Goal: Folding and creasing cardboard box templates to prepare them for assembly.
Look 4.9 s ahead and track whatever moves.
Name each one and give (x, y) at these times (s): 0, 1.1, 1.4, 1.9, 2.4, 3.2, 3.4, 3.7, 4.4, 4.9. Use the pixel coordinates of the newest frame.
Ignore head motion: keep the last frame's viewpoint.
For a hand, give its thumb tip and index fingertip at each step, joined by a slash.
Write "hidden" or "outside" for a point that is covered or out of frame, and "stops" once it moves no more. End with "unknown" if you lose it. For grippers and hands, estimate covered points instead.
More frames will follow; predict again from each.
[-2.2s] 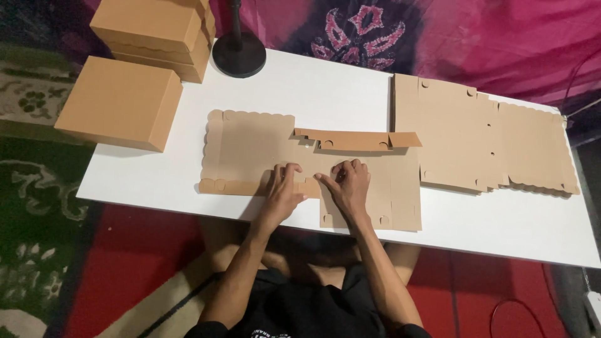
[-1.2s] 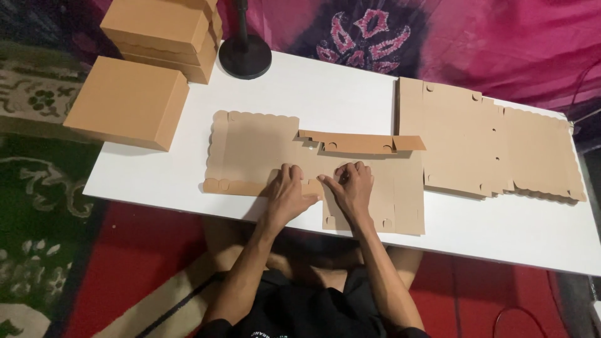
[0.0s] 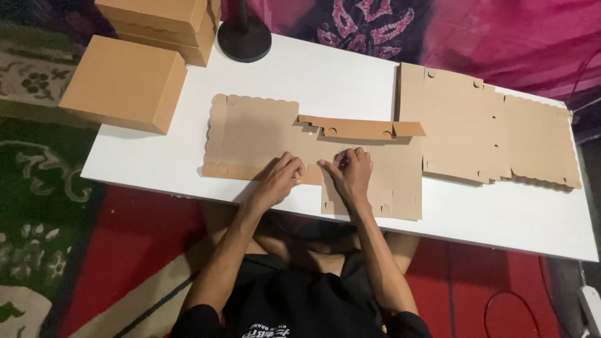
left hand: (298, 181)/(298, 176) (315, 182)/(302, 169) (300, 180)/(296, 169) (308, 178)/(294, 163) (315, 186)/(301, 162) (291, 182)/(296, 176) stops
right hand: (317, 163)/(337, 162) (317, 163)/(337, 162) (318, 162)/(339, 161) (317, 162)/(337, 161) (318, 164)/(338, 162) (302, 186)/(317, 176) (300, 185)/(314, 174) (306, 185)/(317, 179) (300, 186)/(311, 181) (320, 189)/(330, 183)

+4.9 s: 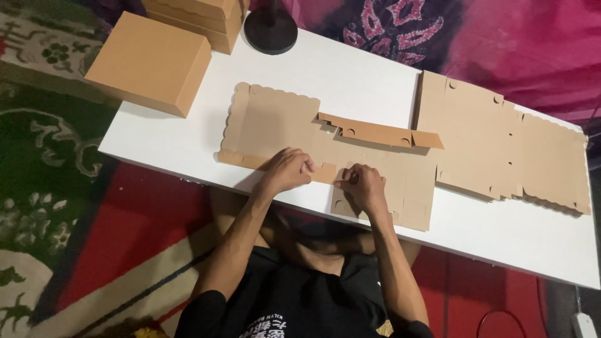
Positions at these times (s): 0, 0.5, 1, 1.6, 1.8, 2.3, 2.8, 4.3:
right hand: (335, 188)/(347, 184) (311, 183)/(322, 176) (338, 188)/(342, 182) (320, 183)/(328, 179) (330, 185)/(340, 182) (314, 184)/(325, 178) (336, 188)/(348, 186) (335, 187)/(342, 183)

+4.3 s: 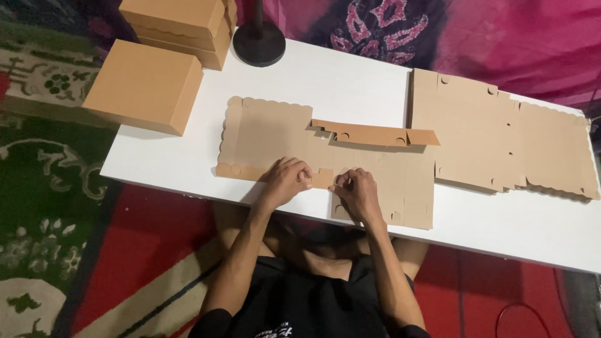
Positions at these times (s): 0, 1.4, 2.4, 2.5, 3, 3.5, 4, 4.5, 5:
right hand: (331, 192)/(338, 187) (314, 189)/(322, 182) (330, 192)/(336, 186) (330, 189)/(335, 182) (318, 189)/(328, 178) (314, 193)/(321, 181) (326, 193)/(336, 186) (330, 194)/(335, 187) (317, 190)/(324, 181)

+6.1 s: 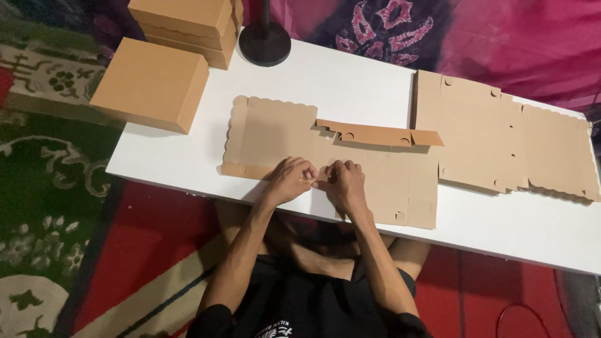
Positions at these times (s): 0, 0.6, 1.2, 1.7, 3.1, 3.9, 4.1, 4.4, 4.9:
flat brown cardboard box template: (329, 156) (329, 155) (331, 156) (328, 157) (328, 160) (322, 160) (320, 161) (317, 161) (309, 158)
left hand: (309, 186)/(314, 180) (330, 185)/(316, 177) (309, 182)/(316, 180) (309, 183)/(316, 178) (324, 189)/(331, 178) (324, 193)/(326, 180) (323, 191)/(326, 178) (326, 186)/(325, 181) (316, 184)/(315, 183)
right hand: (317, 187)/(329, 177) (337, 191)/(348, 183) (336, 198)/(346, 183) (351, 227)/(349, 193) (346, 178)/(356, 168) (372, 184)/(376, 177) (378, 183)/(391, 171) (372, 183)/(383, 171) (358, 187)/(359, 184)

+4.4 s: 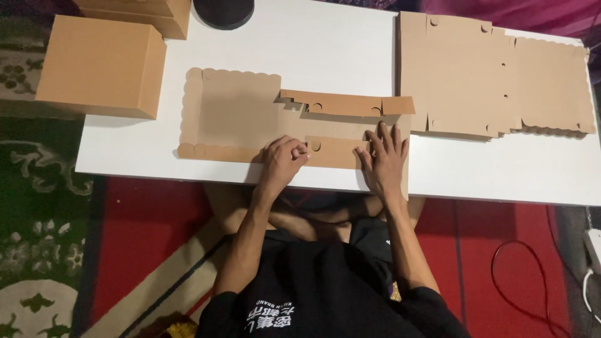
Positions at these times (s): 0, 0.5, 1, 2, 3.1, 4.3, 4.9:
flat brown cardboard box template: (295, 130) (285, 128) stops
left hand: (306, 157)/(305, 151) (296, 155)/(295, 154) (292, 156)/(292, 153) (292, 164)/(296, 156) (294, 164)/(297, 156) (296, 165)/(294, 156) (289, 164)/(294, 156)
right hand: (356, 147)/(367, 132) (341, 154)/(341, 150) (302, 164)/(314, 160) (321, 169)/(334, 156) (300, 169)/(305, 160) (359, 164)/(369, 159) (309, 163)/(313, 156)

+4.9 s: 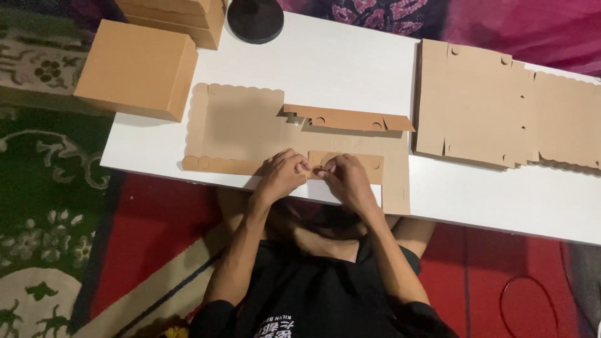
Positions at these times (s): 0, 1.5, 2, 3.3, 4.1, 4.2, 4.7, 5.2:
left hand: (301, 177)/(307, 171) (316, 178)/(305, 170) (304, 178)/(305, 172) stops
right hand: (322, 178)/(327, 172) (356, 184)/(367, 180) (381, 189)/(384, 182) (309, 183)/(315, 177) (325, 183)/(336, 177) (333, 184)/(344, 178) (373, 186)/(380, 182) (383, 190)/(384, 185)

